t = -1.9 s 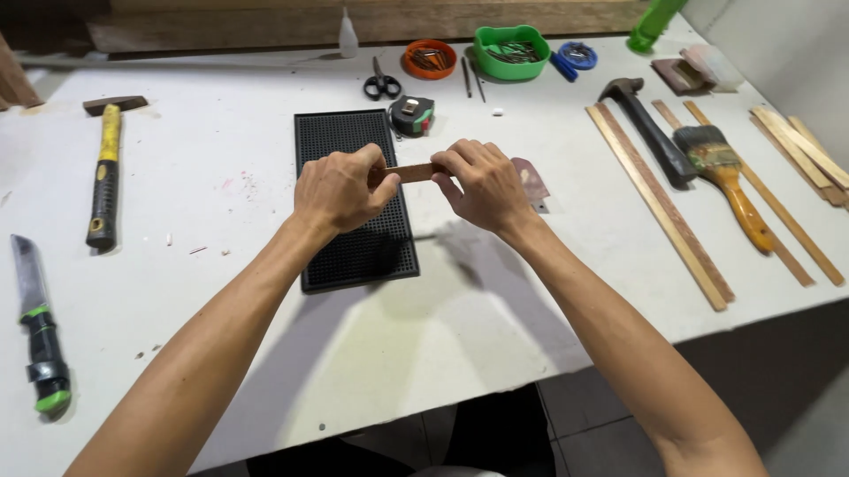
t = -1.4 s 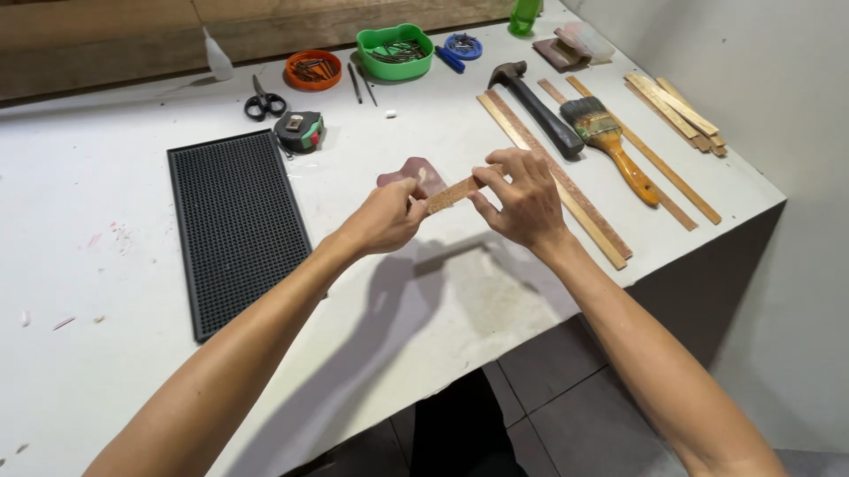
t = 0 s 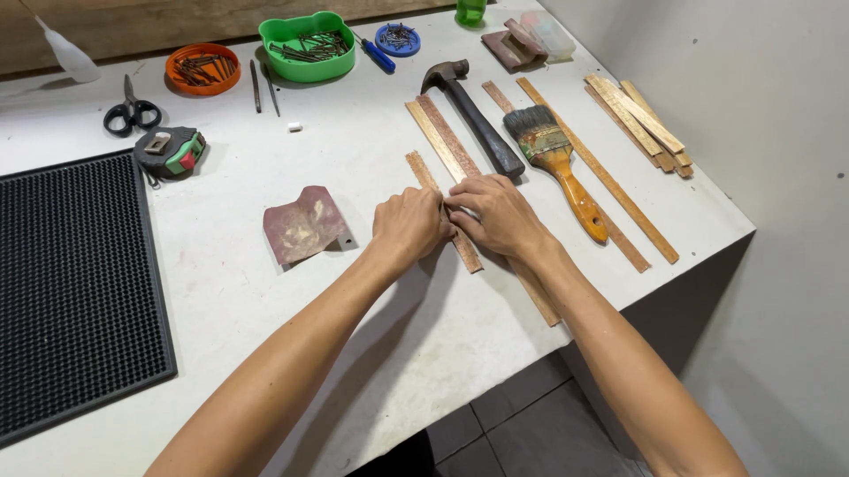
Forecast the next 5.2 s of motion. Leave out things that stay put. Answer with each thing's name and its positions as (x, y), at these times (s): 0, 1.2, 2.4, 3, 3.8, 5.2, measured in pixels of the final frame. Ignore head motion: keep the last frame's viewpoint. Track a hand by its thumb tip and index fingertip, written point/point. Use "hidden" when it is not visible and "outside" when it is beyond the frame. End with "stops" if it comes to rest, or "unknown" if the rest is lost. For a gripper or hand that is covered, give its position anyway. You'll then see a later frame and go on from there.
short speckled wooden strip: hidden hidden hidden (593, 134) (614, 93) (163, 269)
left hand: (454, 231)/(431, 222) (406, 303)/(404, 279) (581, 143)/(601, 109) (577, 119)/(591, 110) (582, 81)/(580, 78) (124, 298)/(111, 281)
right hand: (453, 218)/(447, 200) (443, 293)/(441, 259) (632, 150)/(642, 132) (601, 151)/(609, 143) (637, 112)/(646, 114) (220, 263)/(227, 266)

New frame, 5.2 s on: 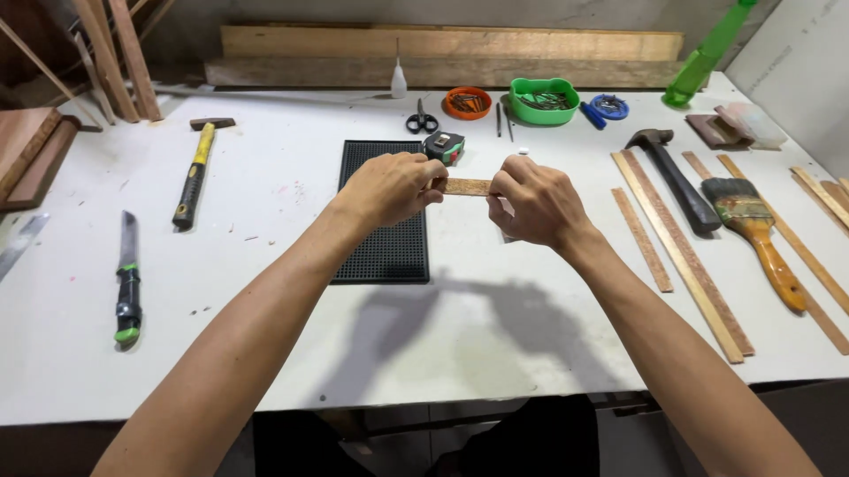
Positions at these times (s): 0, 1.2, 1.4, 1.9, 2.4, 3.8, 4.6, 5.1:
short speckled wooden strip: (466, 187) (377, 190) stops
black and green tape measure: (443, 146) (443, 146) (443, 146) (443, 146) (443, 146) (413, 140) (343, 166) (347, 205)
left hand: (440, 197)/(433, 187) (391, 213)/(376, 223) (396, 217)/(373, 223) (393, 232)/(379, 197) (428, 175)/(421, 151) (433, 143)/(428, 118) (358, 175)/(364, 152) (361, 204)/(362, 208)
right hand: (496, 193)/(504, 194) (399, 206)/(392, 184) (400, 211)/(393, 201) (399, 219)/(400, 212) (486, 167)/(488, 145) (436, 139)/(435, 130) (423, 157)/(433, 151) (413, 187)/(413, 179)

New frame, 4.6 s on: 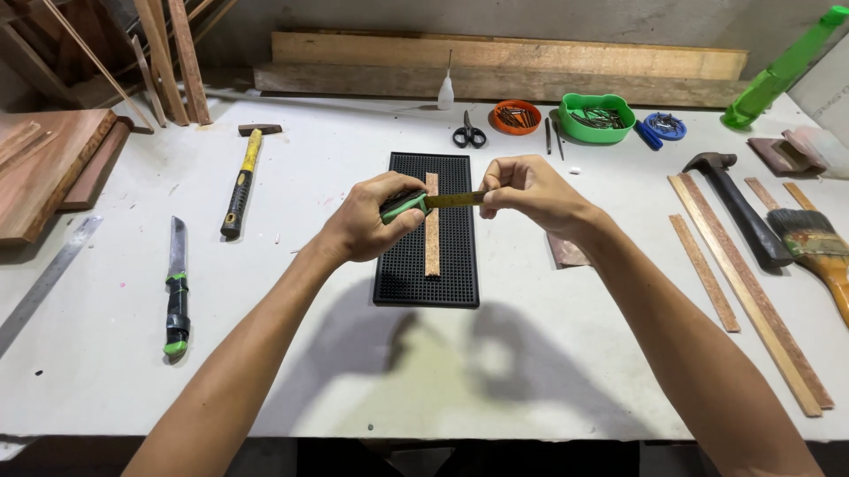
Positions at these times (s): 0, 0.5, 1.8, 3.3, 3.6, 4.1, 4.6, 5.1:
short speckled wooden strip: (432, 225) (432, 225) (432, 225) (411, 218) (408, 218) (400, 231) (398, 229) (457, 227)
black and green tape measure: (402, 205) (398, 239) (357, 262) (389, 240) (383, 247) (380, 250) (374, 247) (411, 223)
left hand: (417, 216)/(422, 191) (414, 242)/(411, 242) (376, 226)/(370, 260) (391, 198)/(397, 228) (379, 207)/(388, 232) (379, 209)/(381, 239) (383, 208)/(381, 238) (440, 202)/(438, 215)
right hand: (484, 201)/(494, 195) (466, 225)/(466, 217) (436, 223)/(433, 207) (414, 207)/(413, 182) (417, 255)/(409, 187) (415, 237)/(391, 199) (411, 218)/(404, 206) (468, 230)/(475, 215)

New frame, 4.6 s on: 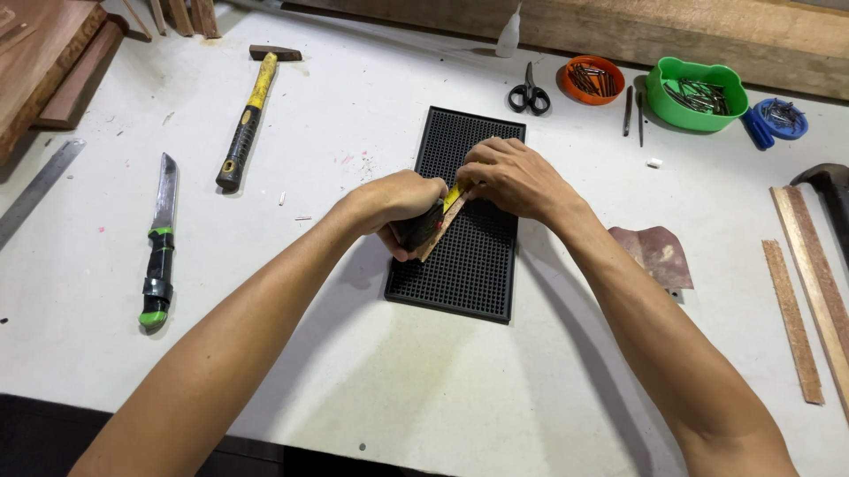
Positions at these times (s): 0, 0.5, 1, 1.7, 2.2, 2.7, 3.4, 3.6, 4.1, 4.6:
short speckled wooden strip: (451, 212) (518, 217) (518, 226) (509, 222) (496, 220) (501, 224) (509, 221) (514, 223) (521, 227) (521, 227)
black and green tape measure: (418, 227) (465, 202) (469, 208) (401, 206) (400, 195) (396, 200) (401, 204) (397, 200) (435, 206) (467, 200)
left hand: (437, 188)/(429, 225) (512, 188)/(503, 199) (516, 196)/(492, 210) (440, 196)/(437, 201) (433, 186)/(414, 198) (429, 191)/(410, 206) (435, 190)/(428, 201) (431, 184)/(421, 199) (461, 214)/(463, 212) (485, 219)/(487, 193)
right hand: (468, 196)/(461, 179) (537, 222)/(549, 203) (529, 220)/(535, 204) (498, 216)/(510, 212) (496, 227)/(502, 211) (489, 229)/(499, 215) (504, 226)/(510, 215) (513, 213)/(518, 212) (484, 214)/(498, 215) (542, 211)/(539, 191)

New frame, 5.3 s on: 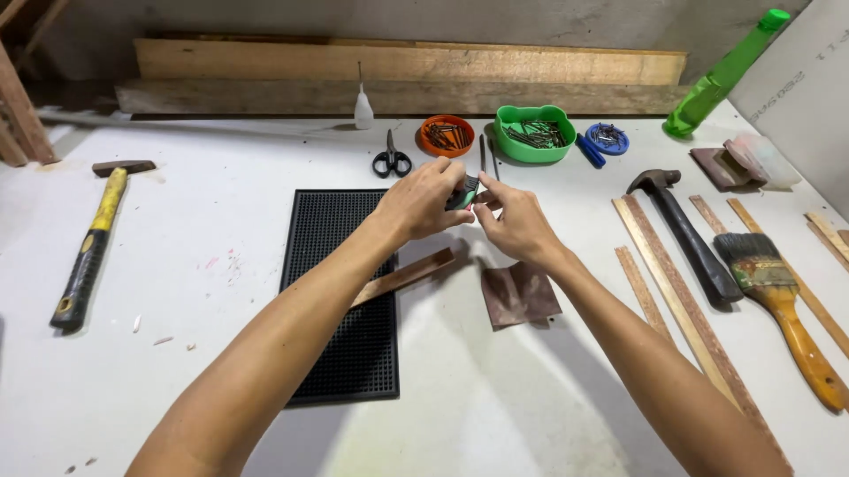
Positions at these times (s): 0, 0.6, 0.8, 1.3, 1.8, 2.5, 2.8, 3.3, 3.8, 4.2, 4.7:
short speckled wooden strip: (395, 280) (395, 280) (395, 280) (412, 263) (380, 272) (324, 280) (325, 286) (330, 286) (324, 295) stops
left hand: (470, 222)/(455, 187) (472, 209)/(458, 187) (470, 223)/(457, 180) (415, 268)/(409, 244) (361, 312)/(347, 301) (321, 315)/(302, 325) (329, 313)/(313, 314) (330, 337)/(314, 308) (156, 393)/(141, 369) outside outside
right hand: (480, 207)/(480, 170) (489, 208)/(477, 177) (486, 215)/(476, 180) (448, 262)/(442, 232) (403, 310)/(393, 276) (341, 304)/(324, 261) (341, 312)/(328, 272) (347, 317)/(338, 285) (196, 363)/(168, 326) (19, 419)/outside outside

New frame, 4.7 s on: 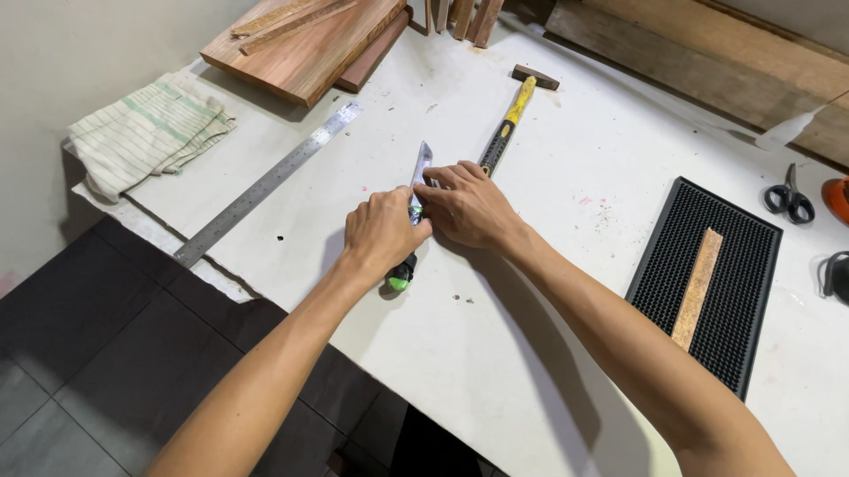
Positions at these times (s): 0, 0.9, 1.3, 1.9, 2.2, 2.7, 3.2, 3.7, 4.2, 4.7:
short speckled wooden strip: (696, 291) (696, 291) (696, 291) (680, 296) (701, 290) (708, 286) (709, 283) (706, 284) (715, 287) (728, 273)
knife with black and green handle: (414, 215) (580, 242) (654, 268) (642, 247) (624, 233) (614, 267) (614, 267) (608, 265) stops
left hand: (424, 225)/(407, 198) (584, 260)/(580, 235) (665, 297)/(658, 270) (661, 265)/(651, 248) (645, 244)/(630, 224) (623, 284)/(627, 230) (619, 285)/(624, 235) (615, 277)/(622, 230) (617, 276)/(620, 224) (615, 278)/(616, 230)
right hand: (430, 213)/(416, 189) (600, 278)/(612, 229) (716, 336)/(748, 285) (683, 260)/(718, 287) (677, 254)/(693, 250) (654, 240)/(659, 244) (652, 239)/(664, 246) (649, 239)/(661, 246) (642, 243)/(660, 224) (660, 233)/(655, 222)

